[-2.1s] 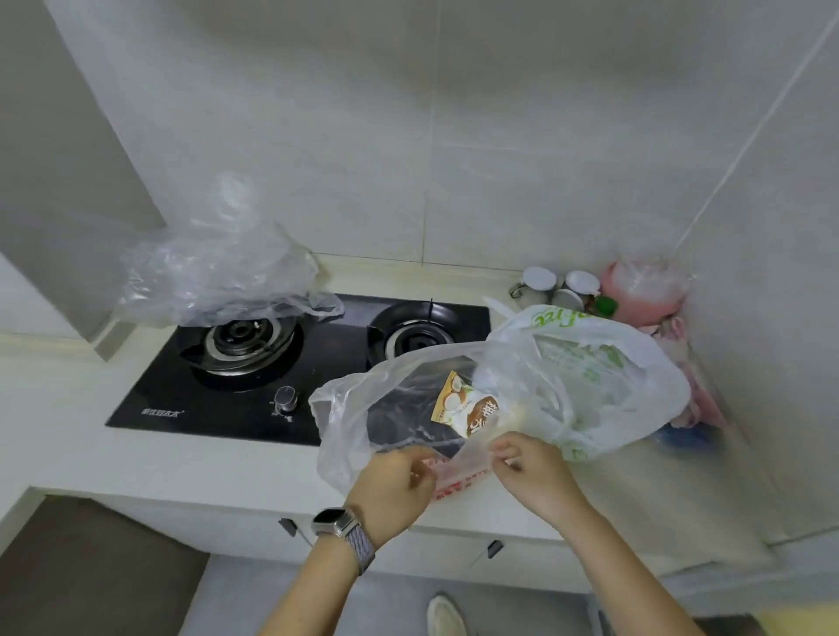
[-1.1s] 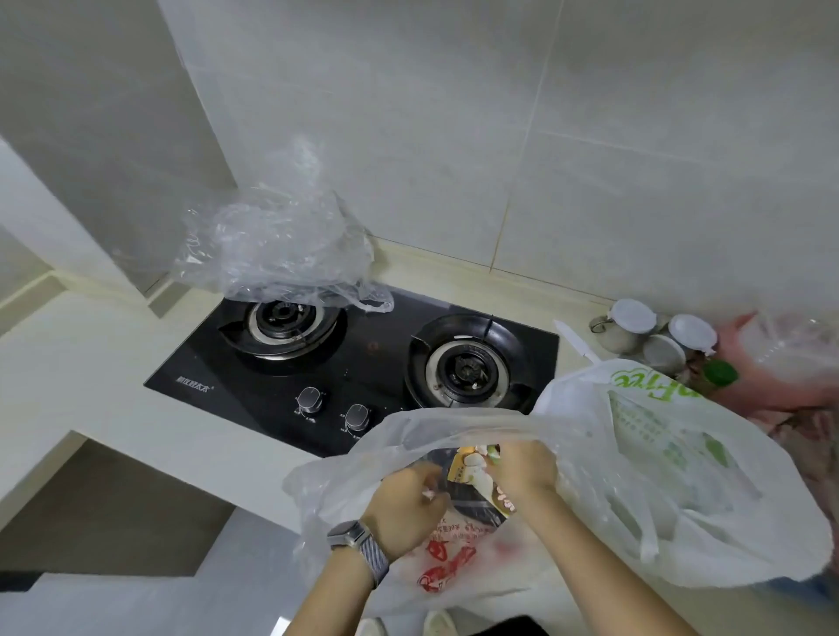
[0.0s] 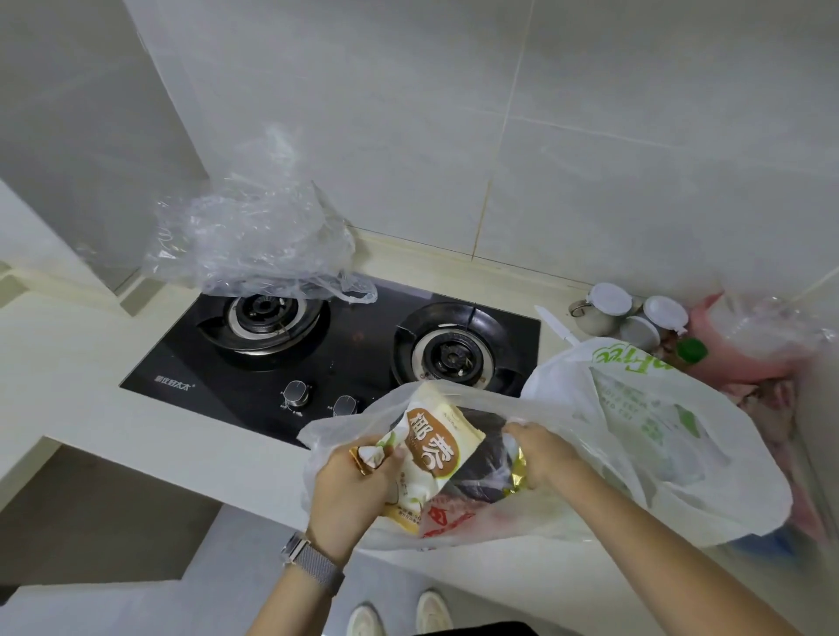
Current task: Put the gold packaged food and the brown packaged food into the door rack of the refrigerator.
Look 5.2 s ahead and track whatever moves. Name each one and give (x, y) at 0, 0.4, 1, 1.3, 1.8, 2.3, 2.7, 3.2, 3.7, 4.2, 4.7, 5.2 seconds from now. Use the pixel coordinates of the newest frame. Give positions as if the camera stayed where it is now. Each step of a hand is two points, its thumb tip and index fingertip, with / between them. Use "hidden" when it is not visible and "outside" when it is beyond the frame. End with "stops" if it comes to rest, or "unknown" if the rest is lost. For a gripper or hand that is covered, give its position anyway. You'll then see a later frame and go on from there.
brown and cream coconut packet: (422, 455) (421, 450) (434, 455) (434, 460) (437, 448) (380, 400) (235, 504) outside hidden hidden hidden hidden
gold foil packet: (518, 467) (530, 485) (540, 510) (537, 491) (536, 481) (541, 453) (511, 464) outside hidden hidden hidden hidden
clear plastic bag with red print: (459, 472) (459, 472) (459, 472) (497, 473) (498, 480) (408, 477) (408, 477) (408, 477) (408, 477) hidden hidden hidden
left hand: (403, 446)/(402, 446) (405, 448)/(404, 444) (414, 466)/(417, 460) (414, 471)/(416, 464) (408, 457)/(414, 452) (359, 410)/(360, 410) (242, 535)/(253, 508) outside unknown
right hand: (524, 479)/(504, 425) (537, 481)/(524, 466) (566, 500)/(552, 485) (542, 515)/(542, 488) (522, 506)/(511, 486) (523, 456)/(504, 449) (491, 468)/(473, 450) outside unknown

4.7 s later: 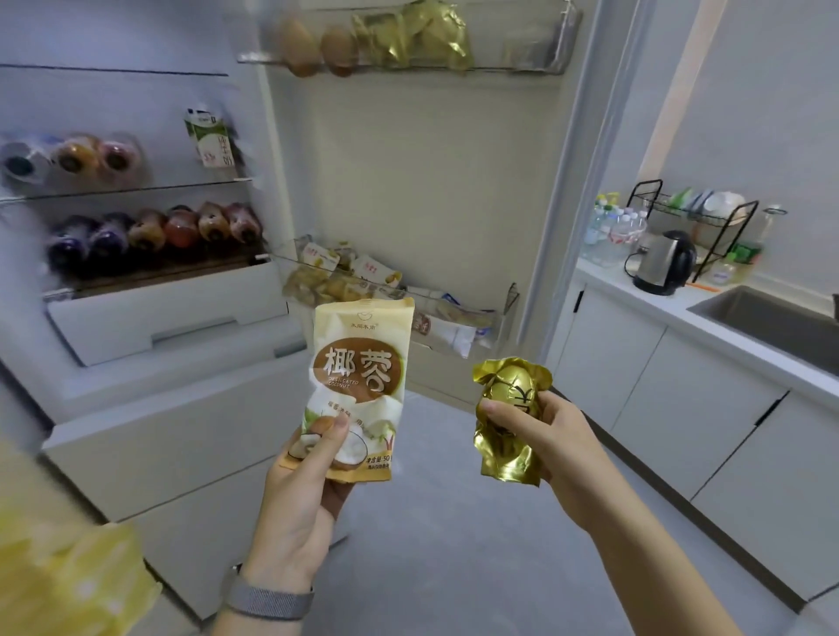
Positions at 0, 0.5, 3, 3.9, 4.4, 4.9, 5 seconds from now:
brown and cream coconut packet: (355, 389) (307, 306) (283, 208) (437, 214) (453, 267) (461, 276) (462, 277)
gold foil packet: (510, 417) (417, 330) outside (498, 1) stops
left hand: (350, 422)/(348, 406) (295, 327)/(303, 320) (278, 229)/(281, 223) (376, 249)/(377, 234) (366, 287)/(375, 283) (365, 294)/(373, 294) (366, 293)/(374, 292)
right hand: (484, 411)/(486, 402) (385, 316)/(401, 315) (471, 9)/outside (438, 227)/(435, 226) (465, 262)/(465, 264) (469, 285)/(483, 292) (472, 287)/(482, 289)

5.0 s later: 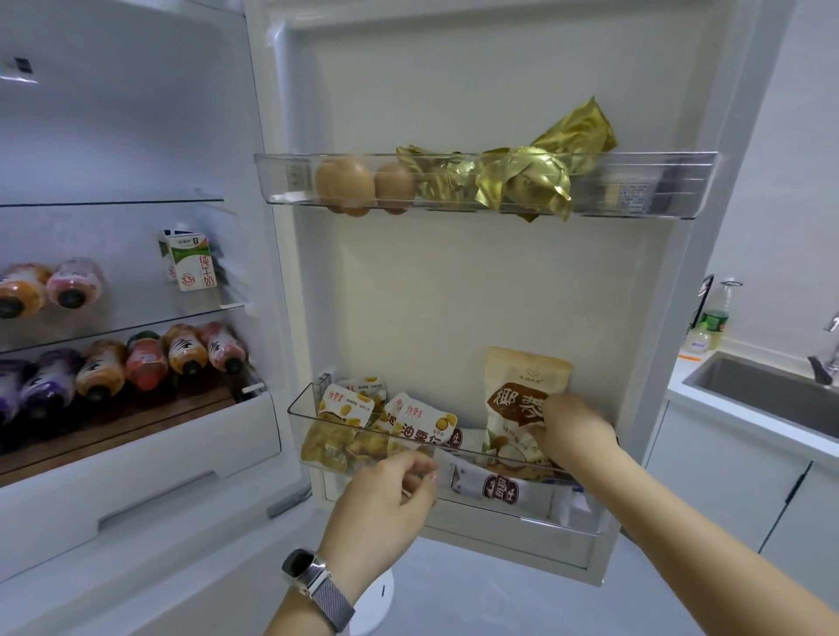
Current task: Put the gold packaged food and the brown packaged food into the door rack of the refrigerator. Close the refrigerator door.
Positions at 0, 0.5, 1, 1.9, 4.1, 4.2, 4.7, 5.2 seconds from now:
left hand: (437, 472)/(444, 467) (427, 495)/(438, 491) outside unknown
right hand: (536, 425)/(546, 425) (546, 422)/(553, 426) outside unknown

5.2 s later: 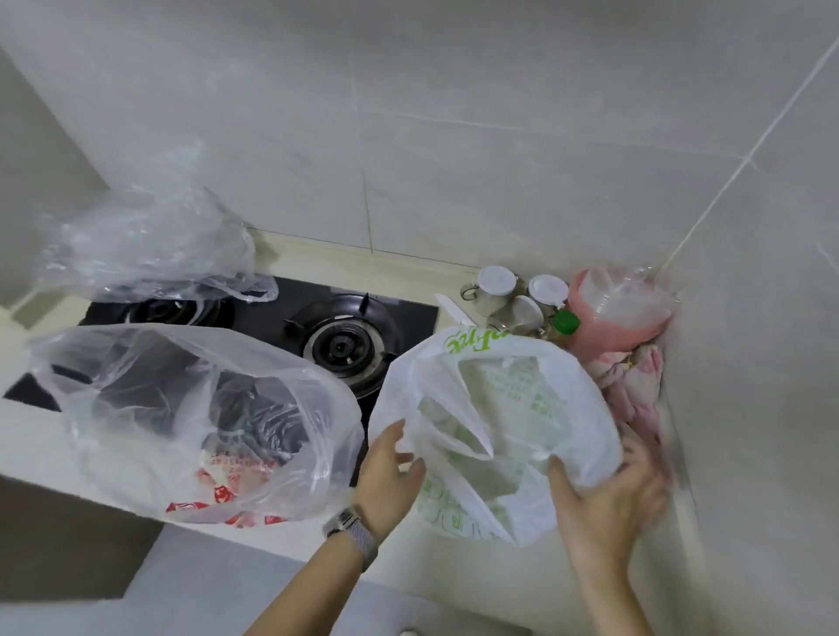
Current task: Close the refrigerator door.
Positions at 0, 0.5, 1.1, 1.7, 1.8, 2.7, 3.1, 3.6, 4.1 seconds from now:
white plastic bag with green print: (496, 430) (415, 487) hidden hidden hidden hidden hidden hidden hidden
left hand: (418, 455)/(409, 420) outside unknown
right hand: (541, 463)/(600, 448) (102, 532)/(100, 518) unknown

